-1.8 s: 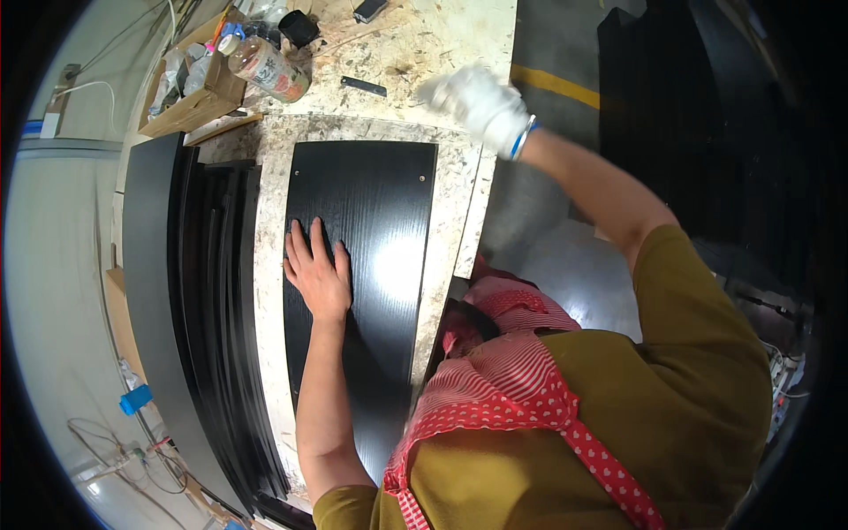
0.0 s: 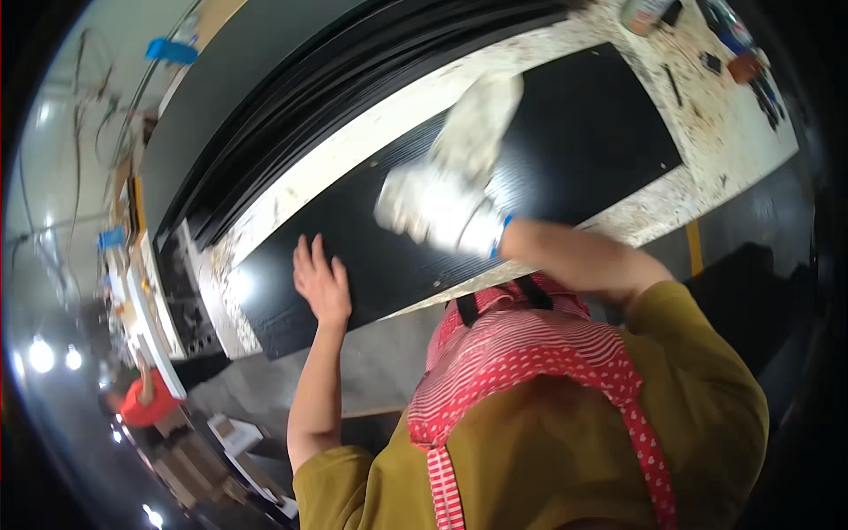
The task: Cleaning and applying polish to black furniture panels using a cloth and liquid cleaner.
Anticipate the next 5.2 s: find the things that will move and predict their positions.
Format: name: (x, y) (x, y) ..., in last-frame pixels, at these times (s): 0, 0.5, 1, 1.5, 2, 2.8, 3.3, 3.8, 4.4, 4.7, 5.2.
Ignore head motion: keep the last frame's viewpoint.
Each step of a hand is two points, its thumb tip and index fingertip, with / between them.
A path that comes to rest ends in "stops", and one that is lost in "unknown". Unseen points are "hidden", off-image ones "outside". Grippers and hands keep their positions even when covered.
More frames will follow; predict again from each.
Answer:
black wood-grain panel: (431, 212) (431, 212) (431, 212) (431, 212) (431, 212) (405, 210) (568, 216) stops
stained white cloth: (457, 148) (399, 171) (559, 167) (415, 253) (265, 352) (285, 341) (312, 306) (294, 378) (414, 311) (477, 256) (594, 189)
left hand: (334, 261)/(315, 238) (315, 258)/(296, 240) (273, 304)/(261, 287) (270, 329)/(253, 313) (273, 339)/(256, 326) (276, 338)/(271, 328) (242, 314)/(231, 302) (268, 292)/(256, 273) (366, 299)/(373, 300) (417, 245)/(411, 238) (516, 126)/(525, 115)
right hand: (425, 194)/(424, 192) (361, 223)/(361, 214) (573, 167)/(584, 158) (433, 243)/(438, 216) (262, 344)/(259, 336) (252, 320)/(246, 318) (303, 302)/(300, 290) (304, 386)/(289, 372) (475, 290)/(462, 262) (634, 241)/(634, 208) (636, 224)/(629, 180)

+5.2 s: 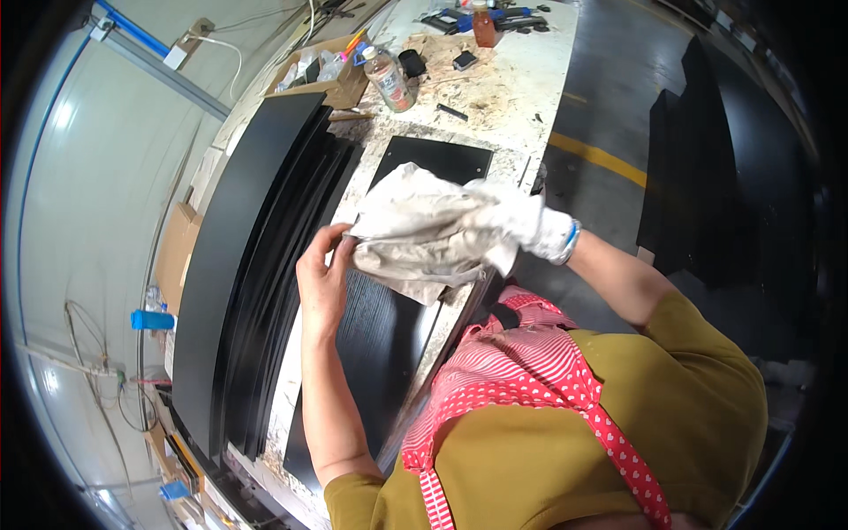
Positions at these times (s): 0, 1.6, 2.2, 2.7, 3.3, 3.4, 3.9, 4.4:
stained white cloth: (421, 236) (497, 177) (502, 142) (477, 171) (473, 173) (476, 172) (476, 175) (482, 165)
plastic bottle of cleaner with white cap: (388, 79) (376, 85) (424, 141) (431, 198) (439, 211) (446, 215) (462, 213) (445, 211)
left hand: (349, 247)/(351, 237) (391, 87)/(352, 86) (429, 162)/(412, 124) (437, 221)/(418, 185) (439, 232)/(428, 195) (443, 238)/(432, 199) (459, 236)/(446, 198) (445, 232)/(436, 190)
right hand: (466, 226)/(448, 207) (521, 211)/(511, 203) (528, 151)/(511, 143) (496, 191)/(488, 186) (495, 204)/(492, 180) (501, 186)/(491, 179) (492, 226)/(499, 181) (510, 163)/(492, 160)

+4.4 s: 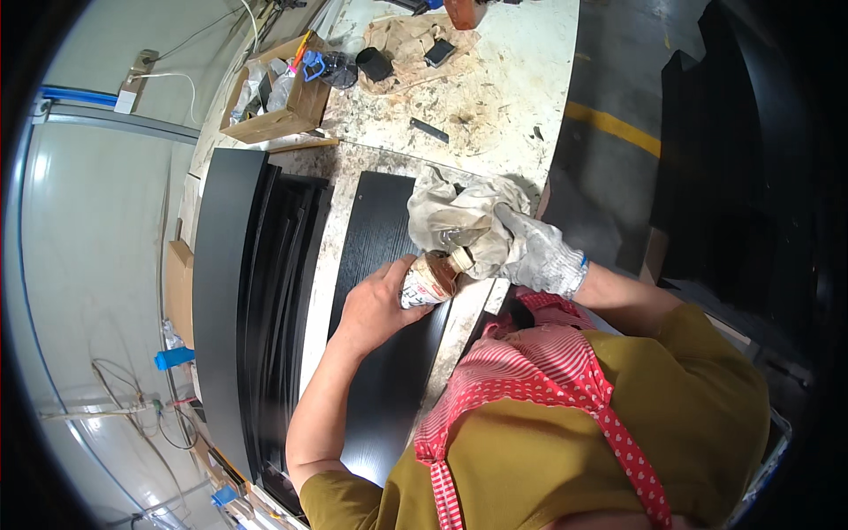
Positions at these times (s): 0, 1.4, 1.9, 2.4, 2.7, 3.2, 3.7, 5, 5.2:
stained white cloth: (464, 219) (516, 204) (375, 233) (325, 454) (310, 450) (312, 460) (330, 484) (355, 502) (308, 468)
plastic bottle of cleaner with white cap: (424, 282) (352, 108) stops
left hand: (425, 307)/(411, 257) (452, 213)/(484, 208) (384, 408)/(368, 399) (390, 444)/(367, 436) (388, 445)/(365, 438) stops
right hand: (499, 218)/(477, 207) (544, 210)/(524, 187) (396, 243)/(366, 208) (326, 451)/(317, 453) (316, 450)/(309, 453) (314, 457)/(308, 457) (330, 477)/(325, 477) (356, 496)/(352, 499) (317, 463)/(306, 463)

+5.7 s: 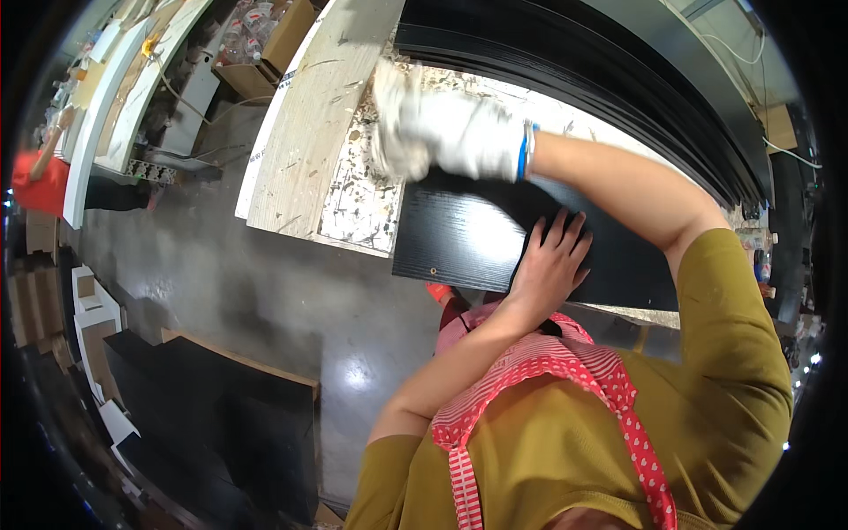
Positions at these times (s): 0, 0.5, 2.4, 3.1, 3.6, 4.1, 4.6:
stained white cloth: (398, 130) (384, 265) (406, 265) (598, 289) (653, 293) (681, 304) (660, 288)
left hand: (585, 271)/(587, 234) (587, 268)/(595, 230) (476, 137)/(477, 105) (451, 135)/(458, 101) (614, 187)/(617, 153) (606, 183)/(608, 151) (601, 177)/(604, 146)
right hand: (416, 133)/(401, 124) (397, 245)/(394, 230) (418, 287)/(412, 253) (594, 324)/(593, 317) (642, 306)/(642, 299) (669, 312)/(674, 310) (667, 301)/(671, 292)

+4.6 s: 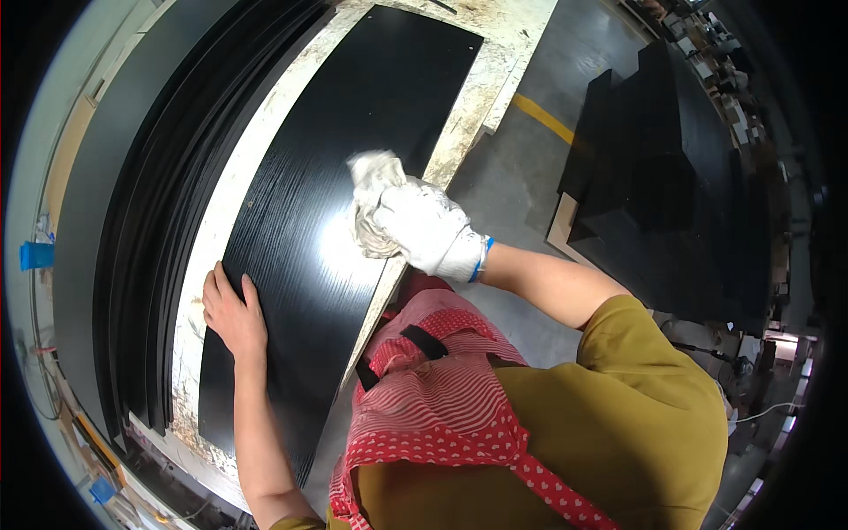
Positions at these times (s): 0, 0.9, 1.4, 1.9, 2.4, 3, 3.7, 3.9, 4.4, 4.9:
black wood-grain panel: (318, 225) (318, 225) (318, 225) (318, 225) (318, 225) (341, 239) (362, 256) stops
stained white cloth: (376, 205) (432, 65) (466, 34) (447, 54) (462, 28) (468, 67) (391, 11) (391, 10) (393, 28) (308, 98)
left hand: (242, 277)/(214, 263) (314, 135)/(294, 113) (312, 142)/(293, 117) (305, 150)/(287, 124) (300, 155)/(281, 129) (325, 182)/(307, 149) (331, 188)/(312, 154) (335, 185)/(315, 150) (335, 185)/(317, 150) (341, 180)/(320, 149)
right hand: (399, 193)/(391, 178) (438, 72)/(429, 44) (475, 46)/(474, 37) (463, 65)/(457, 50) (469, 41)/(459, 32) (478, 80)/(473, 84) (398, 23)/(387, 18) (399, 14)/(394, 11) (403, 19)/(389, 17) (308, 107)/(292, 85)

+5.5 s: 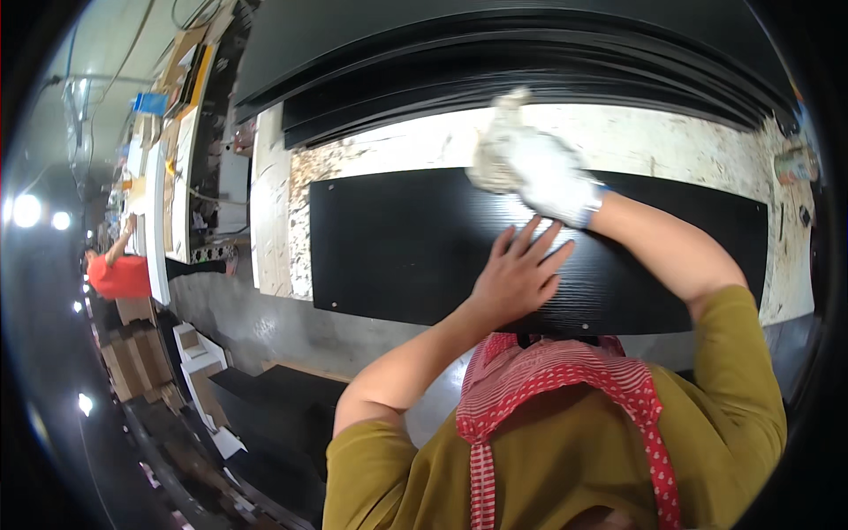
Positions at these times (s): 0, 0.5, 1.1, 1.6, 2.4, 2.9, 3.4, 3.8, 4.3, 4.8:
black wood-grain panel: (543, 252) (543, 252) (543, 252) (543, 252) (591, 210) (626, 221) (671, 260) stops
stained white cloth: (497, 148) (335, 169) (715, 178) (734, 183) (773, 307) (771, 335) (710, 269) (707, 284) (665, 279) (691, 245)
left hand: (555, 277)/(570, 244) (514, 274)/(522, 236) (492, 266)/(501, 229) (465, 255)/(463, 215) (536, 306)/(560, 284) (536, 303)/(572, 286) (534, 292)/(555, 256) unknown
right hand: (520, 174)/(502, 155) (343, 175)/(343, 174) (721, 191)/(717, 177) (729, 194)/(725, 182) (775, 294)/(786, 287) (778, 338)/(786, 333) (706, 297)/(703, 290) (715, 302)/(719, 287) (687, 281)/(686, 261) (725, 251)/(733, 240)

